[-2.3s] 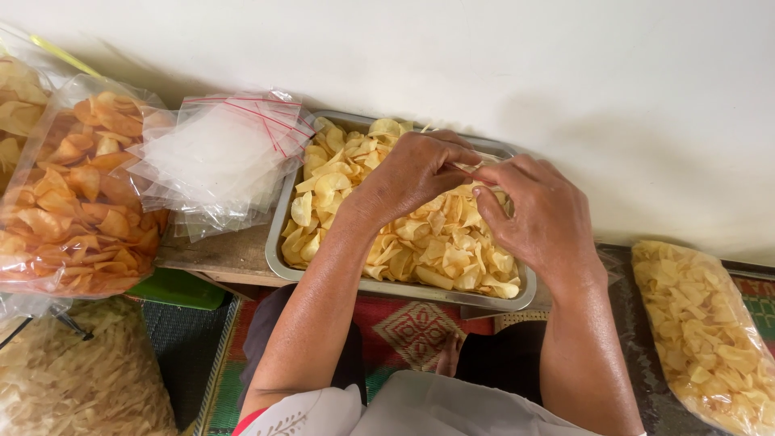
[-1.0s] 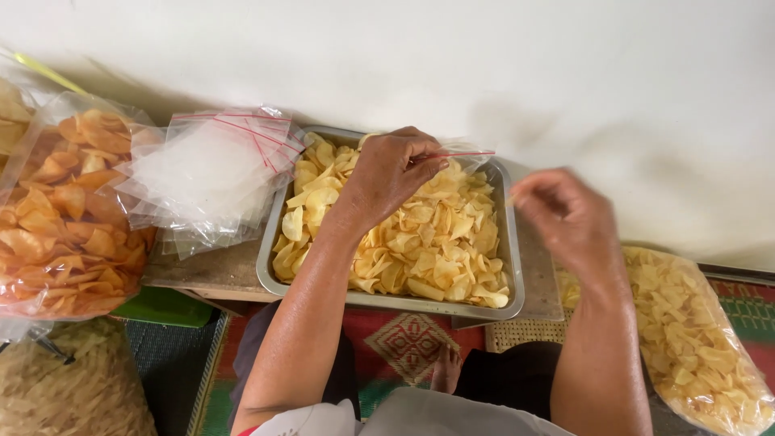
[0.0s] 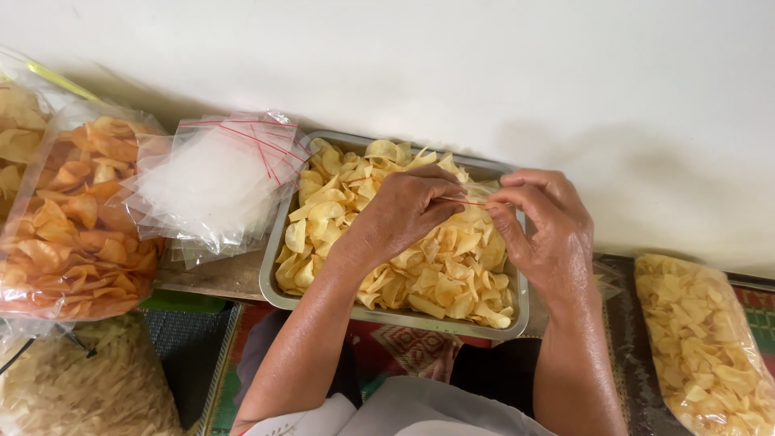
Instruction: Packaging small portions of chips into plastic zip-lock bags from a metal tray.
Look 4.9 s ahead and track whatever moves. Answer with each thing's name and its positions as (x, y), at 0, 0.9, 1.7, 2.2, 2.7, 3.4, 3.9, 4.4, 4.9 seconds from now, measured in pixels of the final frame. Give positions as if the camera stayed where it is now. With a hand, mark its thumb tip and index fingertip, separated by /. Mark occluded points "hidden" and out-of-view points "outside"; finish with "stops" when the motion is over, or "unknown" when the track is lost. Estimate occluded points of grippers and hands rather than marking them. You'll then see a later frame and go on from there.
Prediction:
small clear zip-lock bag with red strip: (472, 203) (427, 165) (426, 177) (431, 181) (443, 193) (444, 194) (440, 196) (427, 177) (429, 177)
pale yellow chip: hidden hidden (452, 235) (461, 227) (450, 186) hidden hidden hidden hidden
left hand: (458, 205)/(469, 196) (406, 163)/(406, 148) (407, 178)/(413, 161) (412, 186)/(423, 166) (422, 206)/(432, 183) (424, 206)/(436, 184) (425, 203)/(438, 179) (414, 181)/(420, 153) (410, 183)/(419, 155)
right hand: (489, 197)/(494, 198) (480, 254)/(476, 246) (462, 239)/(451, 228) (483, 231)/(468, 217) (477, 188)/(471, 177) (473, 192)/(462, 181) (462, 186)/(457, 182) (452, 234)/(449, 219) (439, 242)/(440, 227)

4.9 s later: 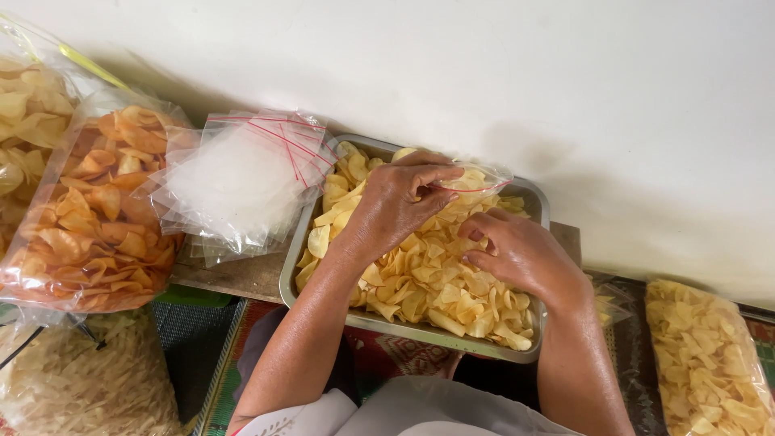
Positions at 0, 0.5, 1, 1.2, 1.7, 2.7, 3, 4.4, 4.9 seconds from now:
small clear zip-lock bag with red strip: (470, 190) (470, 192) (484, 202) (477, 205) (476, 205) (472, 204) (471, 203) (475, 193) (470, 192)
small yellow chip: hidden (473, 242) (493, 193) hidden hidden hidden hidden hidden hidden
left hand: (450, 194)/(461, 168) (451, 196)/(464, 169) (461, 211)/(477, 185) (459, 211)/(474, 186) (458, 213)/(473, 183) (460, 213)/(475, 186) (460, 212)/(475, 186) (455, 197)/(464, 170) (456, 197)/(462, 170)
right hand: (467, 254)/(469, 239) (491, 242)/(482, 229) (524, 191)/(511, 191) (505, 196)/(489, 192) (498, 197)/(490, 200) (491, 197)/(483, 198) (489, 193)/(486, 201) (489, 256)/(480, 248) (493, 255)/(484, 242)

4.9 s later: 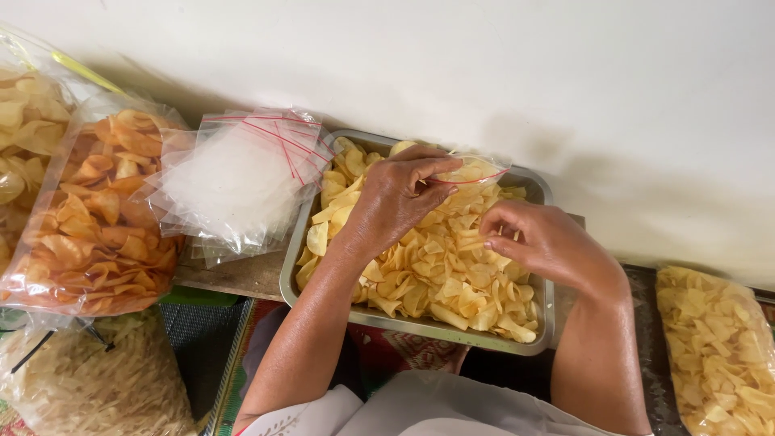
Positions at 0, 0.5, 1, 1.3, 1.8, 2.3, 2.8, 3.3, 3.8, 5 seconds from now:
small clear zip-lock bag with red strip: (467, 182) (473, 191) (485, 199) (481, 200) (482, 204) (478, 208) (481, 204) (481, 203) (477, 208) (449, 166)
large curled yellow chip: (473, 241) (526, 186) (494, 188) (484, 191) (487, 196) (479, 200) (485, 197) (484, 197) (486, 206) hidden
left hand: (453, 188)/(459, 159) (456, 201)/(468, 170) (462, 211)/(476, 178) (462, 214)/(477, 182) (463, 219)/(479, 185) (463, 220)/(479, 188) (469, 212)/(480, 182) (468, 213)/(480, 184) (465, 214)/(480, 187) (428, 157)/(436, 147)
right hand: (494, 245)/(486, 232) (547, 198)/(553, 184) (515, 203)/(507, 186) (499, 208)/(502, 190) (514, 205)/(508, 190) (494, 205)/(496, 195) (514, 199)/(508, 187) (513, 194)/(498, 184) (512, 218)/(498, 203) (534, 185)/(513, 175)

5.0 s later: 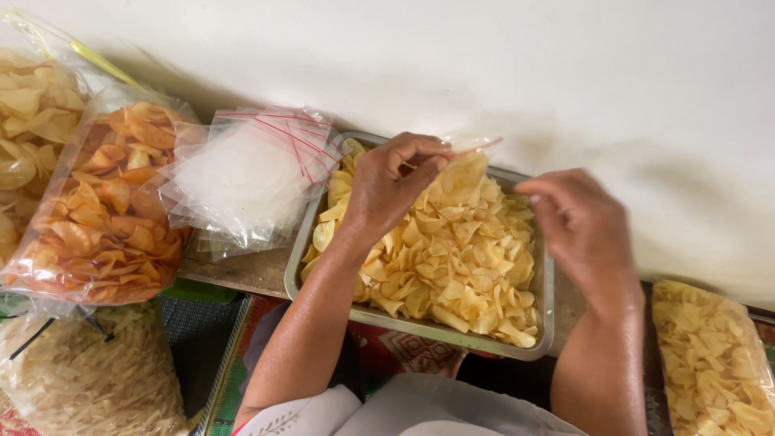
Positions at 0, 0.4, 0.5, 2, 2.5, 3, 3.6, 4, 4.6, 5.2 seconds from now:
small clear zip-lock bag with red strip: (460, 173) (453, 171) (454, 173) (490, 218) (490, 221) (487, 222) (461, 185) (473, 193) (488, 215) (483, 217)
left hand: (440, 163)/(448, 154) (430, 155)/(434, 149) (431, 156)/(434, 150) (477, 220)/(486, 213) (478, 223)/(483, 215) (473, 215)/(479, 207) (440, 167)/(442, 155) (452, 185)/(460, 174) (466, 211)/(480, 203) (468, 214)/(481, 207)
right hand: (542, 196)/(522, 185) (476, 235)/(467, 221) (476, 233)/(470, 223) (517, 204)/(513, 199) (508, 209)/(504, 203) (513, 202)/(493, 195) (480, 253)/(481, 236) (519, 231)/(508, 202) (519, 201)/(510, 195) (510, 211)/(500, 204)

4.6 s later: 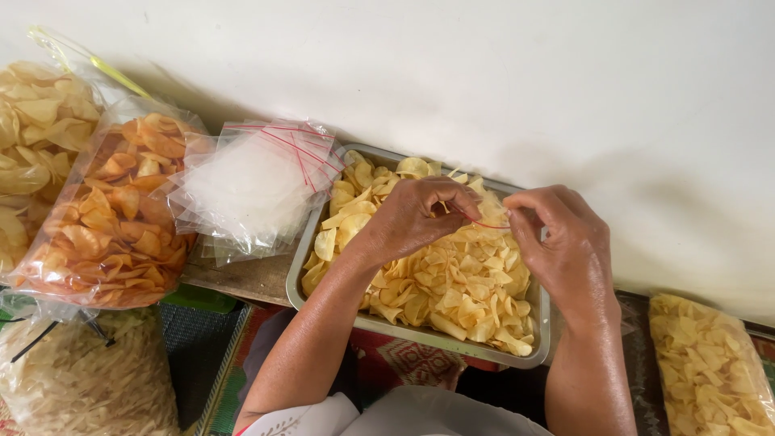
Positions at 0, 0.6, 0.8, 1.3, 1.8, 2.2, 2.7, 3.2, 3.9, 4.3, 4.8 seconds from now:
small clear zip-lock bag with red strip: (487, 225) (482, 227) (485, 226) (491, 229) (494, 237) (494, 235) (479, 236) (470, 238) (475, 242) stops
left hand: (465, 221)/(479, 213) (468, 224)/(480, 217) (468, 224)/(481, 218) (470, 222)/(483, 214) (474, 224)/(488, 217) (475, 221)/(486, 216) (475, 209)/(484, 199) (475, 207)/(487, 196) (485, 242)/(490, 208) (483, 248)/(484, 229) (482, 222)/(486, 207)
right hand: (516, 212)/(508, 206) (508, 222)/(498, 214) (511, 216)/(497, 204) (503, 234)/(497, 213) (503, 248)/(491, 218) (507, 244)/(500, 202) (517, 234)/(501, 206) (513, 238)/(501, 217) (507, 240)/(501, 224) (515, 239)/(517, 227) (520, 221)/(526, 204)

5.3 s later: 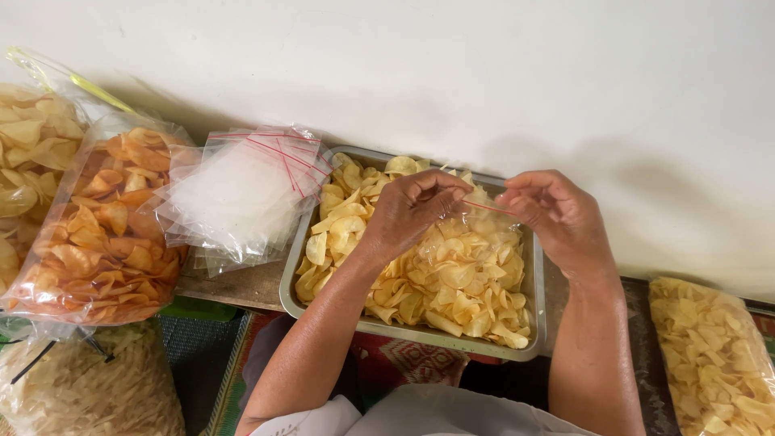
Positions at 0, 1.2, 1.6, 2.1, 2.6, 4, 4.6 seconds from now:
small clear zip-lock bag with red strip: (467, 239) (481, 251) (474, 218) (468, 233) (460, 232) (462, 237) (465, 241)
left hand: (462, 196)/(468, 188) (479, 241)/(482, 232) (466, 219)/(470, 210) (471, 205)/(474, 190) (465, 203)/(468, 191) (462, 209)/(471, 197) (465, 214)/(473, 203)
right hand: (507, 206)/(505, 187) (510, 183)/(516, 175) (521, 192)/(509, 180) (500, 200)/(504, 185) (498, 203)/(499, 187) (495, 225)/(490, 211) (508, 235)/(503, 224)

